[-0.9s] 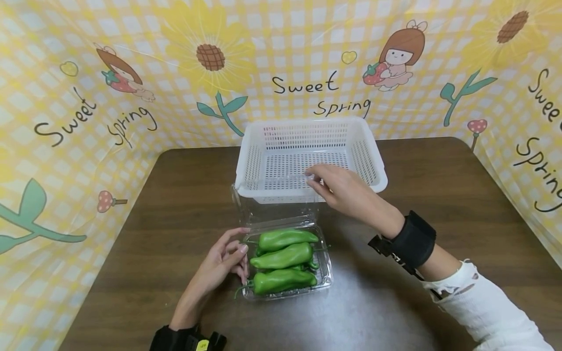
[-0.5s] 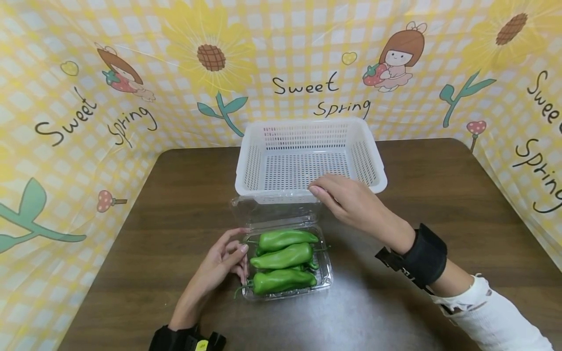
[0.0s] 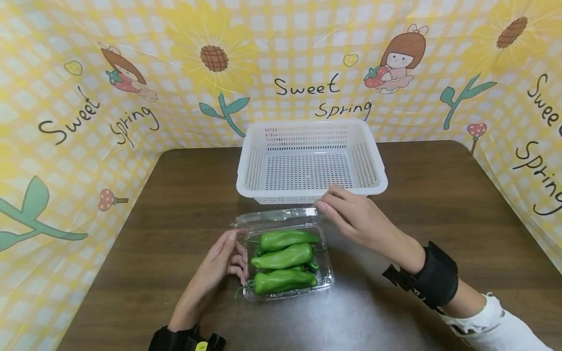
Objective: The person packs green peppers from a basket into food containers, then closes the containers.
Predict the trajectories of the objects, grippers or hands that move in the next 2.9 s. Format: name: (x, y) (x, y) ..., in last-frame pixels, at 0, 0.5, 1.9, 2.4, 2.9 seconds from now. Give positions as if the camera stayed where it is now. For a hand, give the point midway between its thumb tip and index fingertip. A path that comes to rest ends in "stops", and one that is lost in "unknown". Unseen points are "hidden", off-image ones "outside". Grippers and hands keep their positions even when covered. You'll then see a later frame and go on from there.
clear plastic clamshell container of green peppers: (284, 254) (285, 260) (311, 260) (317, 258) (322, 256)
left hand: (234, 233) (230, 234) (264, 266) (271, 263) (277, 264)
right hand: (309, 209) (310, 241) (342, 287) (348, 286) (354, 285)

